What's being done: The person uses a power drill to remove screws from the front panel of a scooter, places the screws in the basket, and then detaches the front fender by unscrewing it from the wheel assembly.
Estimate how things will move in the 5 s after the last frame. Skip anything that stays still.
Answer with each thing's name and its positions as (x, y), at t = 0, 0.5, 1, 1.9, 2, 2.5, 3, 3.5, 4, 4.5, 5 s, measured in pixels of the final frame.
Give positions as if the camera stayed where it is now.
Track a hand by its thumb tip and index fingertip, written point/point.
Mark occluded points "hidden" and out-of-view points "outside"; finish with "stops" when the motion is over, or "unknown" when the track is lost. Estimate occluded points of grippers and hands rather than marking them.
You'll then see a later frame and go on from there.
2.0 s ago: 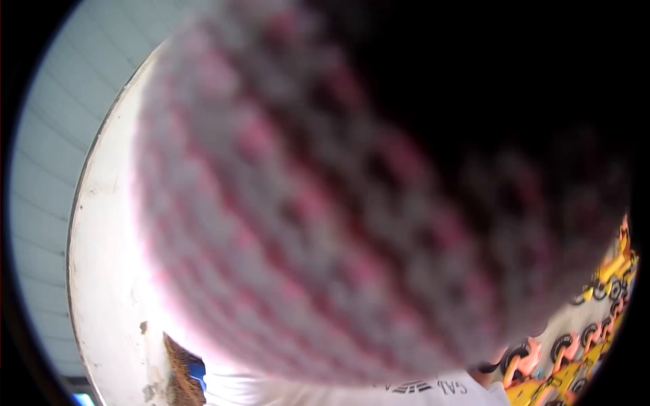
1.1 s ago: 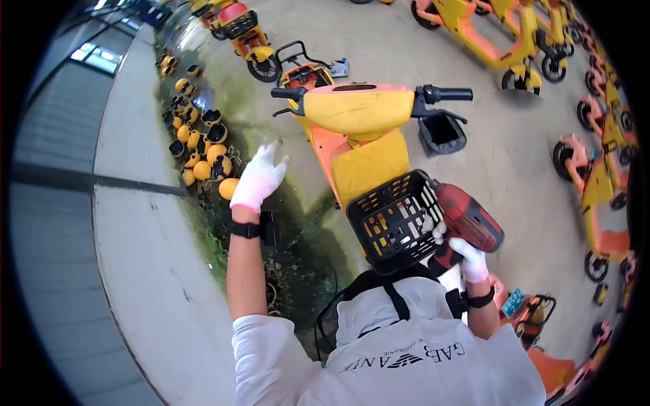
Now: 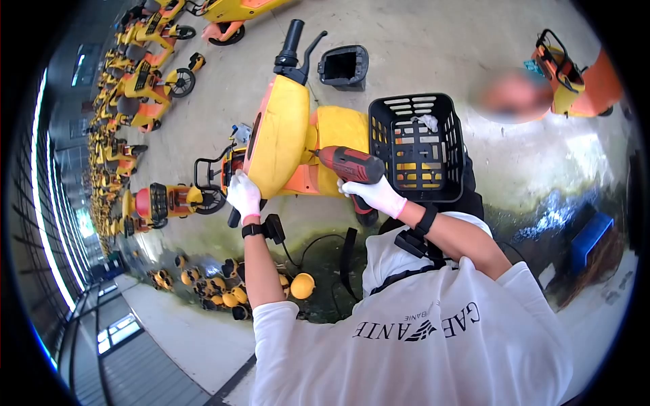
left hand: (242, 174)/(241, 173) (245, 172)/(242, 170) (248, 172)/(246, 173) (248, 171)/(245, 169) (248, 171)/(245, 169) (249, 172)/(246, 170) (249, 182)/(243, 178) (302, 168)/(317, 158) (305, 154)/(324, 137) (309, 152)/(324, 135) (309, 149)/(317, 140)
right hand: (345, 184)/(343, 176) (343, 172)/(340, 167) (354, 174)/(350, 170) (346, 175)/(342, 171) (347, 175)/(344, 167) (351, 181)/(347, 168) (345, 187)/(348, 178) (356, 177)/(359, 166) (355, 180)/(357, 168) (362, 175)/(366, 165) (370, 184)/(368, 171)

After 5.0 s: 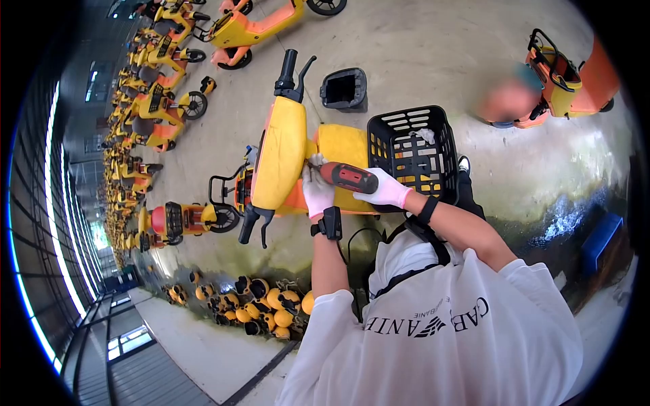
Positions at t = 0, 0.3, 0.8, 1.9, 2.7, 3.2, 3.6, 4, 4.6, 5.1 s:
red and black cordless drill: (349, 178) (393, 166) (416, 149) (411, 154) (412, 149) (420, 157) (412, 156) stops
left hand: (305, 166)/(311, 157) (324, 169)/(329, 166) (381, 176)/(387, 173) (382, 168)/(391, 171) (384, 166)/(382, 154) (388, 174)/(383, 169) (379, 169)/(388, 166) (378, 166)/(389, 173) (381, 166)/(391, 173) (382, 168)/(385, 163)
right hand: (355, 193)/(355, 182) (397, 183)/(391, 177) (414, 160)/(410, 160) (407, 165)/(403, 166) (410, 164)/(407, 165) (420, 169)/(416, 168) (412, 166)/(409, 167) (411, 165)/(405, 168) (410, 164)/(406, 168) (416, 171)/(411, 170)

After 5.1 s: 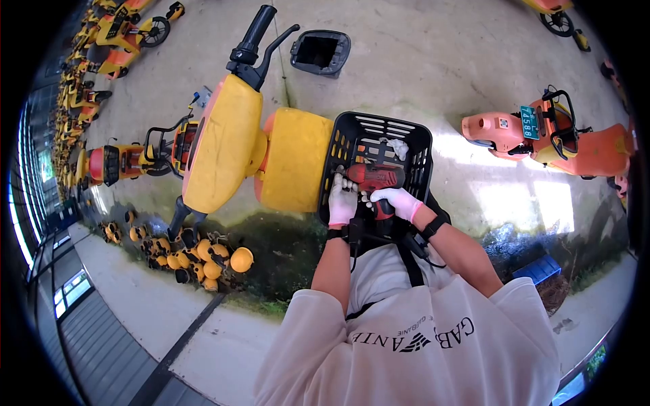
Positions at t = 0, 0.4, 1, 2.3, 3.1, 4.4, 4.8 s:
left hand: (336, 171)/(341, 165) (335, 171)/(340, 166) (326, 167)/(342, 167) (328, 197)/(334, 191) (347, 182)/(353, 183) (352, 169)/(351, 178) (352, 169)/(353, 181)
right hand: (374, 195)/(369, 190) (382, 190)/(373, 174) (376, 193)/(372, 191) (376, 187)/(371, 188) (374, 191)/(371, 187) (379, 201)/(376, 189) (373, 196)/(370, 192)

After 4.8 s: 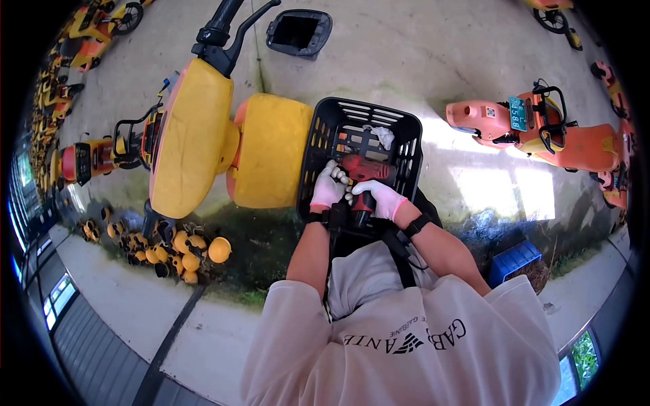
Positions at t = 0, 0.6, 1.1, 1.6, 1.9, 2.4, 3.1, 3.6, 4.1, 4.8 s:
left hand: (331, 157)/(333, 170) (334, 156)/(333, 166) (333, 154)/(337, 159) (322, 152)/(329, 169) (321, 150)/(335, 158) (343, 159)/(349, 170) (347, 162)/(350, 167) (347, 157)/(351, 171) (348, 158)/(355, 169) (343, 162)/(345, 174)
right hand: (355, 188)/(352, 184) (359, 161)/(344, 168) (352, 154)/(342, 158) (362, 165)/(357, 167) (362, 171)/(357, 172) (364, 170)/(356, 172) (370, 168)/(356, 173) (365, 174)/(356, 178) (364, 173)/(356, 177) (360, 168)/(352, 172)

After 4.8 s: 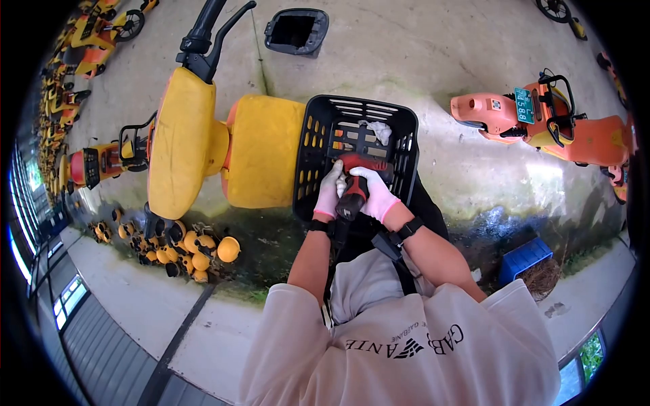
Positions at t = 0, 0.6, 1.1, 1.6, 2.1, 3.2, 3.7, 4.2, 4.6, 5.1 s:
red and black cordless drill: (362, 171) (363, 165) (370, 163) (388, 171) (494, 225) (506, 286) (496, 310) (480, 317) (499, 294) (493, 294)
left hand: (338, 159)/(340, 171) (316, 155)/(335, 163) (331, 159)/(324, 148) (328, 155)/(327, 156) (334, 150)/(327, 150) (331, 144)/(329, 142) (333, 152)/(327, 149) stops
right hand: (354, 166)/(346, 170) (358, 161)/(351, 163) (363, 169)/(358, 170) (373, 182)/(369, 184) (482, 232)/(476, 227) (502, 286)/(498, 280) (495, 308)/(491, 303) (480, 312)/(476, 309) (497, 290)/(492, 286) (492, 291)/(487, 286)

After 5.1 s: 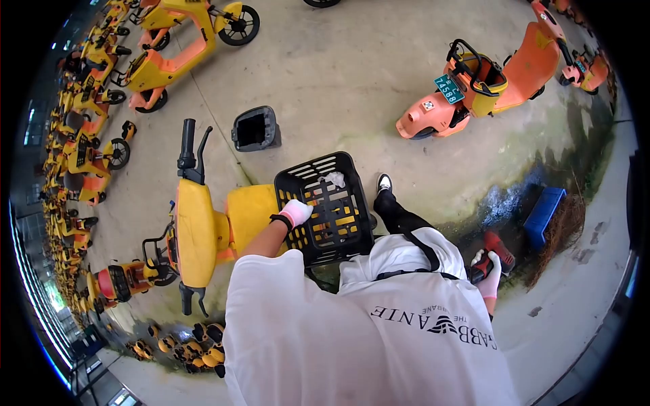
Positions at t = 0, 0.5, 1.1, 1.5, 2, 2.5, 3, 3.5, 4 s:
red and black cordless drill: (495, 252) (492, 260) (493, 249) (492, 253) (491, 253) (488, 240) (476, 204) (393, 171) (332, 213)
left hand: (307, 210)/(305, 210) (306, 213)/(303, 213) (306, 211)/(304, 207) (303, 214)/(302, 215) (308, 213)/(306, 213) (306, 214)/(303, 216) (297, 205)/(299, 216) (271, 248)/(273, 245) (309, 221)/(314, 227)
right hand: (491, 250)/(485, 248) (489, 259)/(485, 256) (489, 246)/(483, 247) (489, 249)/(483, 249) (487, 251)/(481, 252) (484, 239)/(479, 241) (470, 212)/(466, 212) (388, 192)/(378, 175) (330, 221)/(328, 219)

